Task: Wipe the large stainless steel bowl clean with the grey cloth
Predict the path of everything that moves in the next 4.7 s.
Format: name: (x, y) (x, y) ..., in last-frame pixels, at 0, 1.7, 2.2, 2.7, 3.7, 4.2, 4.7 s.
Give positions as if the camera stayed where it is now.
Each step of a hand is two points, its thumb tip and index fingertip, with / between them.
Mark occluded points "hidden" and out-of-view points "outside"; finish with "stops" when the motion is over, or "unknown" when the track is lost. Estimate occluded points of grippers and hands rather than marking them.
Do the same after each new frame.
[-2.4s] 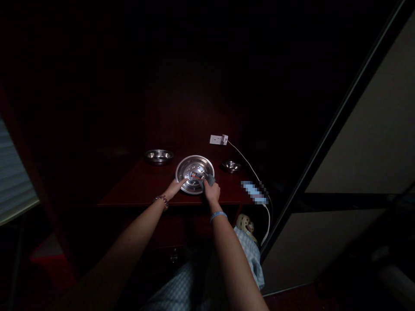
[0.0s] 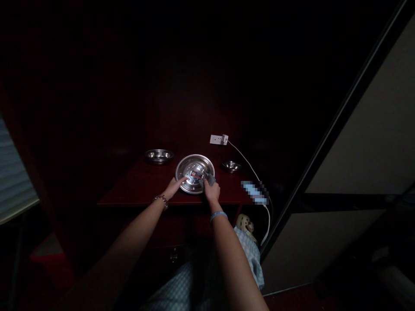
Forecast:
left hand: (188, 176)/(186, 174) (194, 187)/(192, 182) unknown

